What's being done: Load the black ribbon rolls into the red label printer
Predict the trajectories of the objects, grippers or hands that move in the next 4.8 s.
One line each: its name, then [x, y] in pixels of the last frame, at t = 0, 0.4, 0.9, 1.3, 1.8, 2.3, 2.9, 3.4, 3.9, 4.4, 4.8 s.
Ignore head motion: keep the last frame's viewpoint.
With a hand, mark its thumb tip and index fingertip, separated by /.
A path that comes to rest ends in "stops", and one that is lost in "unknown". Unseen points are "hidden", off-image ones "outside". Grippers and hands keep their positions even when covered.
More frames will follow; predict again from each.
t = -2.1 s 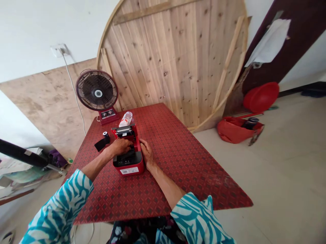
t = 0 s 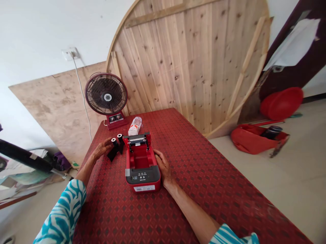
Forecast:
black ribbon roll with white core: [115, 144] [112, 146] [139, 165] [141, 158] [140, 158] [142, 164] stops
left hand: [113, 146]/[113, 139] [113, 146]/[111, 142] [139, 171]/[137, 160] [143, 162]/[145, 157] [143, 159]/[146, 159] [140, 169]/[142, 170] [141, 186]/[143, 184] [138, 186]/[144, 184] [127, 170]/[129, 163] [131, 162]/[128, 150] [126, 171]/[128, 153]
right hand: [155, 155]/[152, 150] [155, 155]/[151, 150] [154, 155]/[150, 149] [154, 154]/[150, 149] [155, 155]/[150, 149] [155, 155]/[150, 149] [155, 155]/[151, 150] [154, 136]/[144, 142] [153, 155]/[149, 149] [154, 155]/[151, 148] [157, 155]/[153, 149]

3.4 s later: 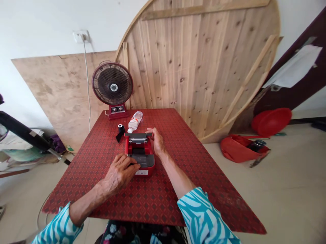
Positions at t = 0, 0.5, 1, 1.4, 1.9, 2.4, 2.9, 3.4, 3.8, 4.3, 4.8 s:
black ribbon roll with white core: [139, 150] [139, 150] [139, 150] [139, 150] [139, 150] [139, 150] [139, 150] [139, 145] [143, 146] [113, 130] [112, 131]
left hand: [135, 168]/[140, 167] [127, 153]/[129, 148] [130, 148]/[128, 138] [125, 155]/[128, 141] [125, 157]/[128, 140] [126, 157]/[129, 142] [128, 152]/[131, 140] [141, 151]/[142, 150] [142, 150]/[147, 143] [114, 131]/[111, 125] [112, 131]/[112, 127]
right hand: [154, 128]/[144, 133] [151, 145]/[148, 140] [151, 145]/[149, 139] [154, 146]/[151, 141] stops

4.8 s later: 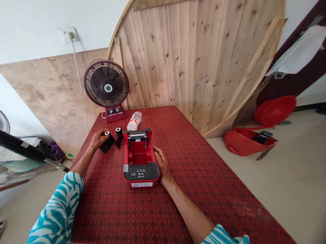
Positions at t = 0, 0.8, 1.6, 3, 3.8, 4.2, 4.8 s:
black ribbon roll with white core: [119, 134] [117, 131] [141, 153] [141, 161] stops
left hand: [109, 136]/[109, 132] [117, 130]/[116, 128] [141, 157]/[142, 151] [138, 182]/[143, 179] [130, 176]/[135, 169] [128, 157]/[127, 145] [125, 163]/[127, 147]

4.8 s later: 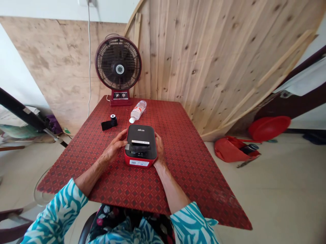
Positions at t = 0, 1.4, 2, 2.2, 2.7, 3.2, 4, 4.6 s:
black ribbon roll with white core: [145, 142] [145, 142] [144, 140] [146, 136] [118, 110] [125, 117] stops
black ribbon roll with white core: [114, 120] [114, 120] [114, 120] [114, 120] [114, 120] [112, 119] [110, 116] [140, 136]
left hand: [127, 143]/[130, 130] [140, 138]/[145, 138] [141, 144]/[144, 143] [142, 138]/[148, 132] [119, 111]/[118, 105] [127, 117]/[124, 113] [110, 116]/[111, 112] [140, 141]/[143, 139]

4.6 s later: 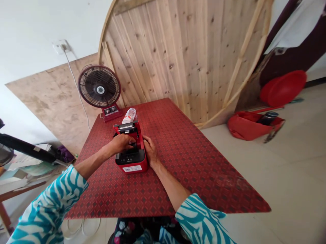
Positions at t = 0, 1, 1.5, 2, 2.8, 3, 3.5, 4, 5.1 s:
left hand: [132, 148]/[135, 146] [129, 157]/[132, 157] [129, 166]/[133, 165] [129, 169]/[133, 166] [122, 147]/[120, 138] [122, 148]/[120, 138] [117, 148]/[119, 140] [112, 134]/[110, 131] [119, 156]/[121, 143]

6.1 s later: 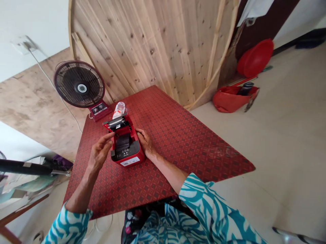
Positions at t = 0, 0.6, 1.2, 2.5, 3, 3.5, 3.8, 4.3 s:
black ribbon roll with white core: [109, 128] [109, 128] [109, 128] [109, 128] [106, 127] [94, 138] [124, 138] [126, 140]
black ribbon roll with white core: [123, 139] [124, 139] [126, 139] [101, 133] stops
left hand: [115, 141]/[114, 134] [125, 138]/[128, 139] [125, 142]/[128, 137] [102, 129]/[99, 127] [107, 127]/[105, 126] [95, 141]/[96, 134] [127, 142]/[129, 137] [129, 140]/[131, 138]

